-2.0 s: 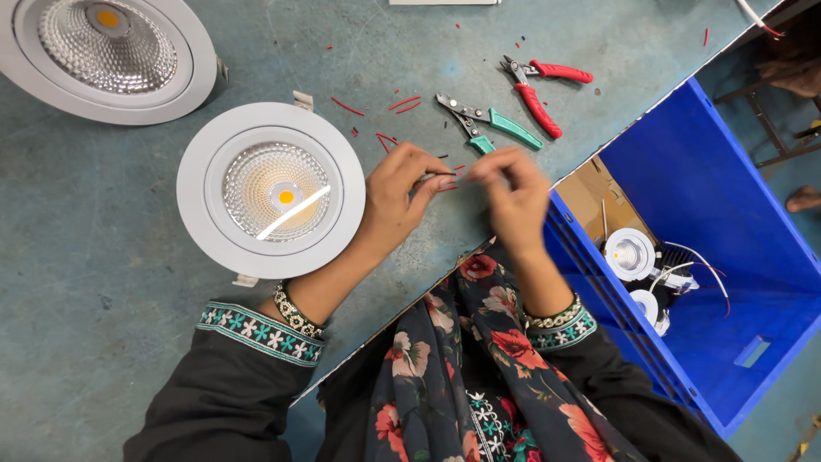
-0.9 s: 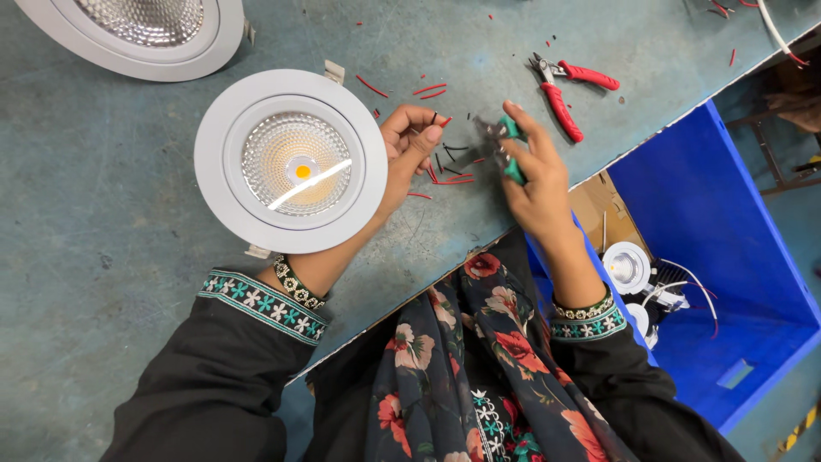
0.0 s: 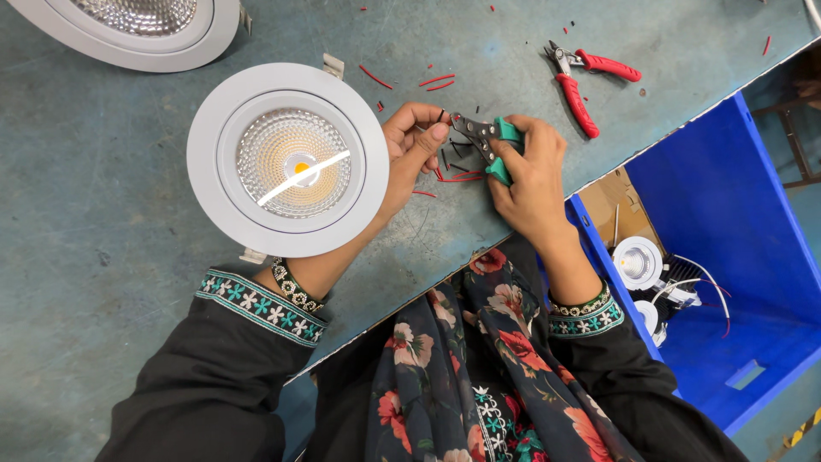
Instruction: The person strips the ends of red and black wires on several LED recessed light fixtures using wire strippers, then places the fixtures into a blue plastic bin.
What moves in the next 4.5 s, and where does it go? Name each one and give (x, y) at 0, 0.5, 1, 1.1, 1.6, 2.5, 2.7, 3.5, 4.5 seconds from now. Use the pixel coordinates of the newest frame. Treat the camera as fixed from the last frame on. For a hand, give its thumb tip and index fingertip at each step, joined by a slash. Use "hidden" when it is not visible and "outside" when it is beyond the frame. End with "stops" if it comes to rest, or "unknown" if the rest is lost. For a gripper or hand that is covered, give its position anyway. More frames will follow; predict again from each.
green-handled wire strippers: (485, 139) (488, 145) (481, 144) (479, 137) (465, 145) (584, 125) (567, 117) (513, 103) (588, 99)
left hand: (444, 128)/(449, 123) (443, 128)/(447, 126) (433, 125)/(434, 115) (428, 122)/(428, 112) (406, 124)/(400, 123) (433, 110)/(440, 101) (432, 113)/(438, 110) (444, 132)/(446, 130) (452, 119)/(449, 108)
right hand: (495, 173)/(492, 141) (473, 169)/(498, 157) (482, 164)/(500, 156) (482, 165)/(501, 156) (470, 181)/(467, 195) (555, 152)/(536, 149) (531, 152)/(524, 127) (480, 142)/(492, 121) (546, 137)/(548, 106)

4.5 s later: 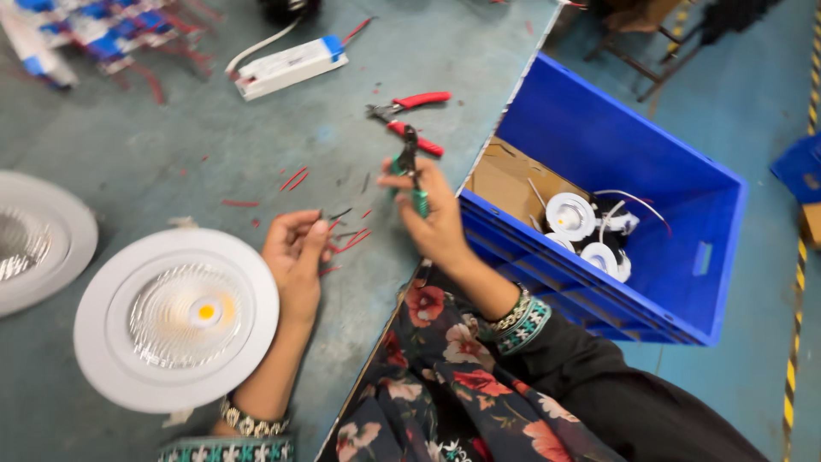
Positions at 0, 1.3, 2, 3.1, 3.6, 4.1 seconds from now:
green-handled wire strippers: (408, 167) (374, 207) (379, 210) (407, 160) (338, 206) (345, 210)
left hand: (321, 226)/(317, 217) (331, 224)/(332, 217) (332, 226)/(333, 219) (323, 236)/(335, 233) (342, 270)/(343, 263) (86, 377)/(37, 350)
right hand: (401, 202)/(385, 184) (389, 219)/(379, 205) (374, 238)/(400, 213) (418, 179)/(407, 178) (365, 238)/(371, 204) (373, 229)/(380, 205)

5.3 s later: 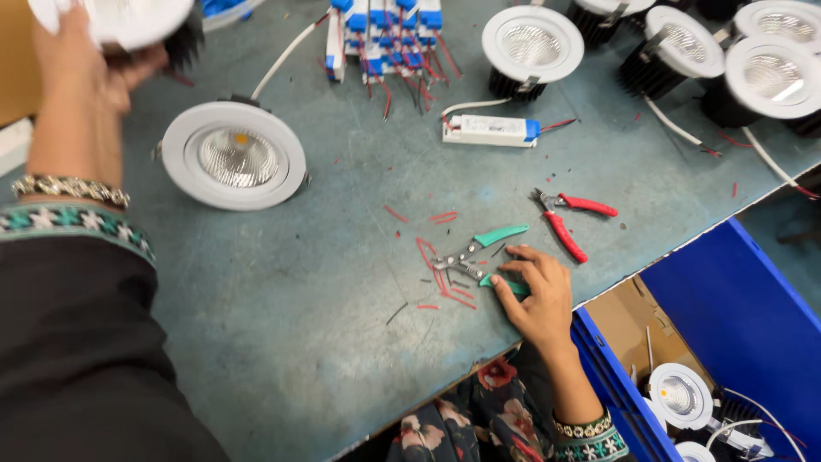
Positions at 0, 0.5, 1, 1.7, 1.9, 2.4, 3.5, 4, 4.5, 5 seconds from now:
large white round LED downlight: (118, 18) (228, 60) hidden hidden hidden hidden hidden hidden hidden hidden
white round LED downlight: (694, 453) (694, 453) (694, 453) outside outside (760, 378) (362, 257) (332, 250) (316, 248) (341, 241)
right hand: (495, 279)/(505, 269) (507, 282)/(518, 272) (608, 298)/(595, 302) (674, 437)/(669, 427) (672, 443)/(671, 447) (781, 399)/(793, 384) (413, 227)/(409, 228) (468, 326)/(458, 299) (361, 302)/(360, 249) (484, 281)/(469, 257)

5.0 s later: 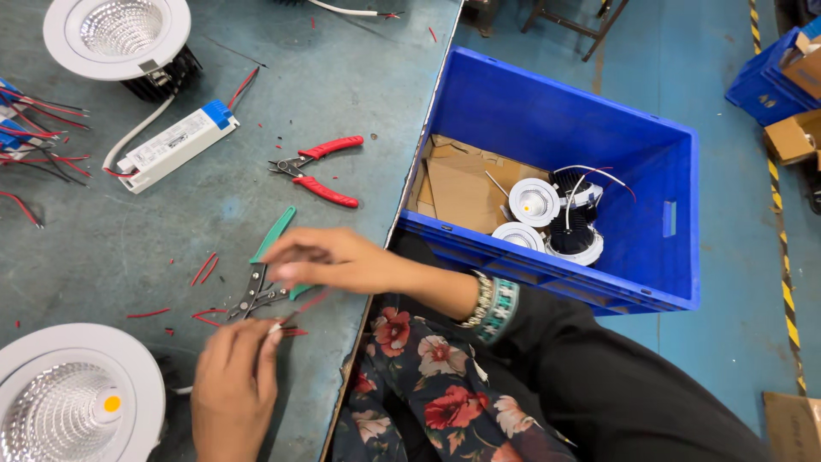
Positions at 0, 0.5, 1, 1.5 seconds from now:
left hand: (278, 334)/(272, 316) (296, 339)/(291, 326) stops
right hand: (285, 281)/(261, 265) (322, 303)/(311, 299) (326, 299)/(320, 300) (331, 299)/(324, 301)

